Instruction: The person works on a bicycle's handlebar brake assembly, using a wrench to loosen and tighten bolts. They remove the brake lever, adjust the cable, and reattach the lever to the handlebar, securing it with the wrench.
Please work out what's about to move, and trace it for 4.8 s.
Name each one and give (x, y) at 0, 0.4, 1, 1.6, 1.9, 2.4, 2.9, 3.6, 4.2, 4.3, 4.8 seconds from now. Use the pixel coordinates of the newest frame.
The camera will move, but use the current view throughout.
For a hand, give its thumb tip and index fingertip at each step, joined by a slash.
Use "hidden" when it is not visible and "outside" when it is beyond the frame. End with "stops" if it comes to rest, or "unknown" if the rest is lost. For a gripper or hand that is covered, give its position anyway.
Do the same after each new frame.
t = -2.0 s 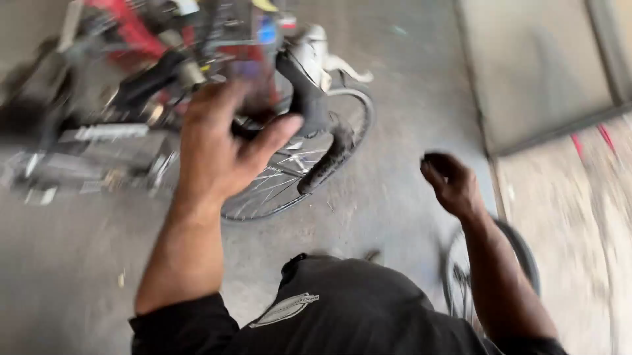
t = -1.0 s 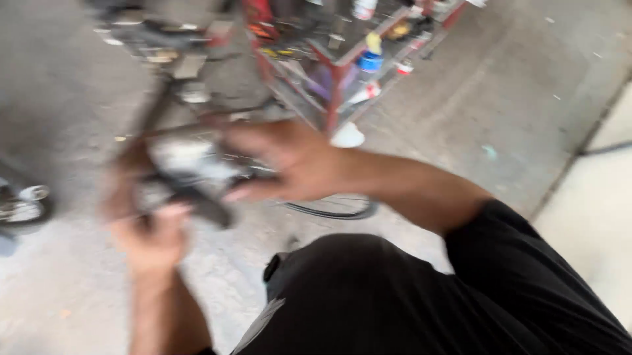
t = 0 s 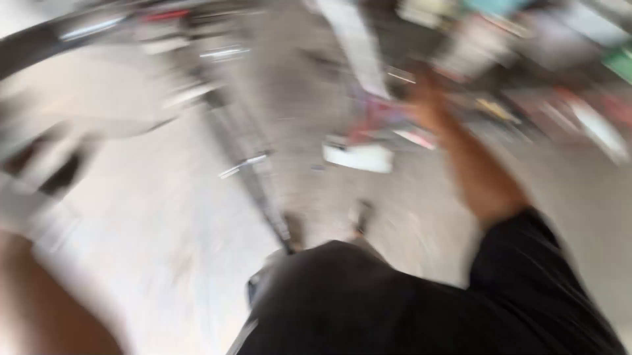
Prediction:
road bicycle with drop handlebar: (193, 84) (190, 75) (152, 62) (152, 62) (152, 62) (152, 62) (187, 55) (168, 51) (177, 45) (182, 50) (192, 50)
folding hex key multi-tool: (400, 76) (415, 72) (62, 233) (56, 218) (49, 232) (7, 277) outside hidden hidden hidden hidden
silver brake lever: (30, 207) (18, 145) outside outside outside outside outside outside outside (1, 176) (5, 172)
left hand: outside/(6, 101) outside/(39, 104) outside (130, 201)/(95, 178) (89, 222)/(100, 173) (52, 213)/(47, 212) outside outside outside outside outside
right hand: (418, 91)/(416, 66) (418, 72)/(419, 58) (147, 165)/(152, 162) (71, 143)/(102, 154) (48, 174)/(29, 167) (39, 183)/(6, 172) outside outside outside outside outside

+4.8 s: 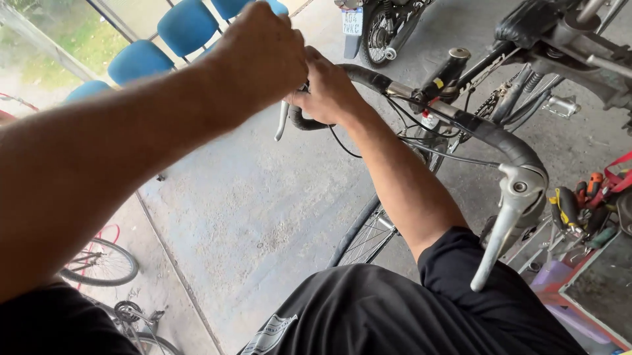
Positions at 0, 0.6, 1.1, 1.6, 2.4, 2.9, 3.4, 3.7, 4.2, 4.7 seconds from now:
silver brake lever: (284, 113) (283, 97) (282, 96) (280, 97) (283, 105) (287, 94) (282, 94) (280, 100) (283, 98) (284, 95)
left hand: (255, 86)/(259, 81) (249, 76)/(245, 73) (238, 78)/(242, 76) (249, 66)/(265, 58) (277, 74)/(262, 74) unknown
right hand: (283, 95)/(292, 63) (275, 96)/(280, 55) (273, 97)/(279, 55) (273, 90)/(272, 54) (277, 95)/(280, 56) (280, 96)/(285, 62) (278, 96)/(279, 67) (276, 96)/(281, 63) (277, 94)/(283, 64) (278, 90)/(287, 68)

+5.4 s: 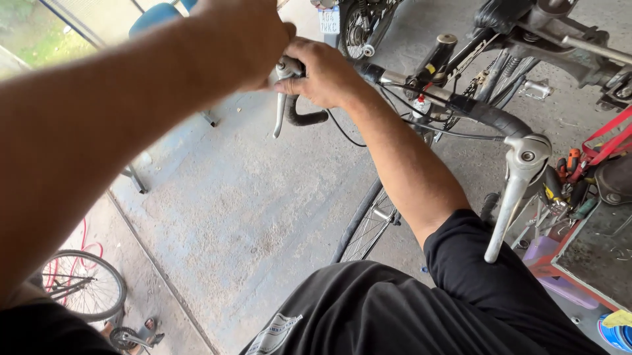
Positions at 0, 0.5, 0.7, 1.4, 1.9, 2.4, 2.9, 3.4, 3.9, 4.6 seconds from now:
road bicycle with drop handlebar: (421, 106) (419, 106) (422, 107) (422, 107) (422, 108) (420, 108) (401, 110) (316, 124) (283, 148) (312, 153)
folding hex key multi-tool: hidden hidden hidden hidden hidden hidden (245, 83) (209, 81) (288, 99) (346, 111)
silver brake lever: (282, 87) (280, 94) (284, 90) (281, 89) (280, 94) (282, 92) (283, 98) (273, 96) (298, 121) (350, 147)
small metal bolt: hidden hidden hidden hidden hidden (280, 70) (289, 78) (300, 88) (314, 100) hidden
left hand: (220, 65)/(251, 36) (246, 74)/(246, 61) (255, 71)/(253, 65) (251, 54)/(243, 56) (255, 67)/(244, 61) (252, 67)/(238, 67) (261, 58)/(245, 80) (208, 63)/(224, 79) (302, 127)/(300, 82) (343, 150)/(367, 96)
right hand: (278, 89)/(284, 67) (274, 92)/(282, 69) (278, 91)/(277, 58) (276, 92)/(280, 65) (276, 93)/(276, 54) (273, 88)/(279, 66) (274, 76)/(274, 55) (276, 74)/(270, 61) (287, 104)/(311, 82) (368, 132)/(383, 114)

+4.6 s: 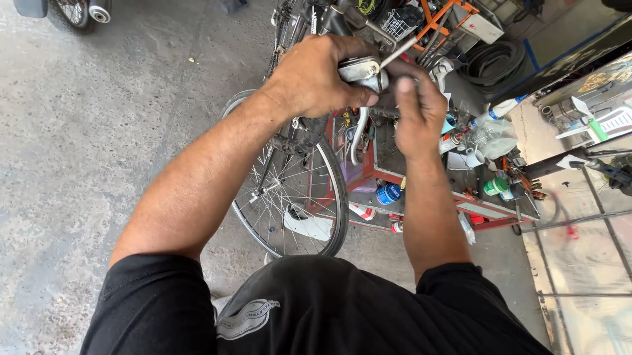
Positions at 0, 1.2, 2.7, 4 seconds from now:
road bicycle with drop handlebar: (304, 123) (299, 109) (294, 131) (300, 95)
folding hex key multi-tool: (358, 69) (366, 68) (355, 66) (344, 95)
silver brake lever: (365, 104) (377, 107) (378, 100) (379, 114)
left hand: (374, 105)/(378, 53) (382, 98)/(386, 66) (371, 78)/(369, 71) (357, 123)/(335, 126)
right hand: (405, 82)/(395, 67) (379, 112)/(379, 120) (394, 98)/(383, 73) (400, 133)/(381, 132)

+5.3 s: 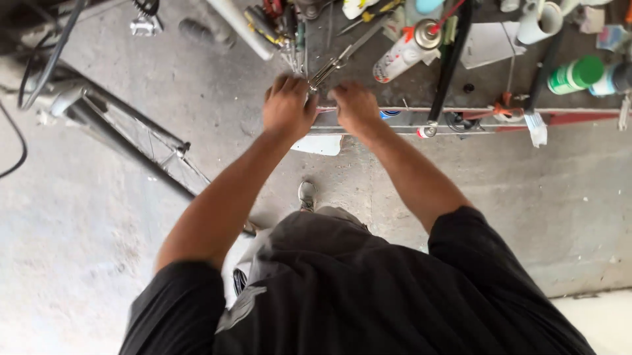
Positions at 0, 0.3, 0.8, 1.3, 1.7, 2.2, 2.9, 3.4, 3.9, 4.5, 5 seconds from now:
road bicycle with drop handlebar: (54, 89) (68, 102) (55, 117) outside outside outside outside outside outside outside outside
left hand: (319, 100)/(308, 88) (266, 188)/(255, 182) (176, 212)/(174, 197) (115, 288)/(111, 268) outside outside outside outside outside outside outside
right hand: (342, 101)/(333, 98) (342, 89)/(334, 81) (300, 152)/(300, 143) outside outside outside outside outside outside outside outside

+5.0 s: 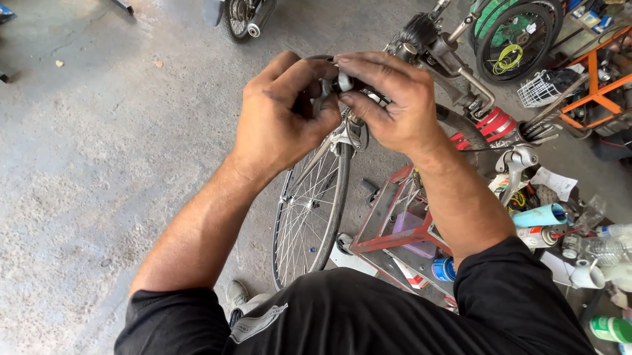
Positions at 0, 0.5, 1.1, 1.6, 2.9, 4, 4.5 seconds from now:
road bicycle with drop handlebar: (351, 126) (330, 135) (327, 129) (322, 130) (342, 125) stops
silver brake lever: (333, 87) (342, 89) (330, 100) (345, 88) (335, 82) stops
left hand: (326, 99)/(335, 71) (332, 100)/(336, 81) (292, 113)/(275, 96) (334, 105)/(332, 79) (332, 104)/(336, 77) (331, 103)/(329, 89) (332, 99)/(329, 92)
right hand: (341, 93)/(343, 61) (350, 97)/(353, 64) (353, 97)/(355, 68) (360, 97)/(363, 69) (346, 92)/(346, 63) (347, 96)/(347, 66) (347, 95)/(343, 68)

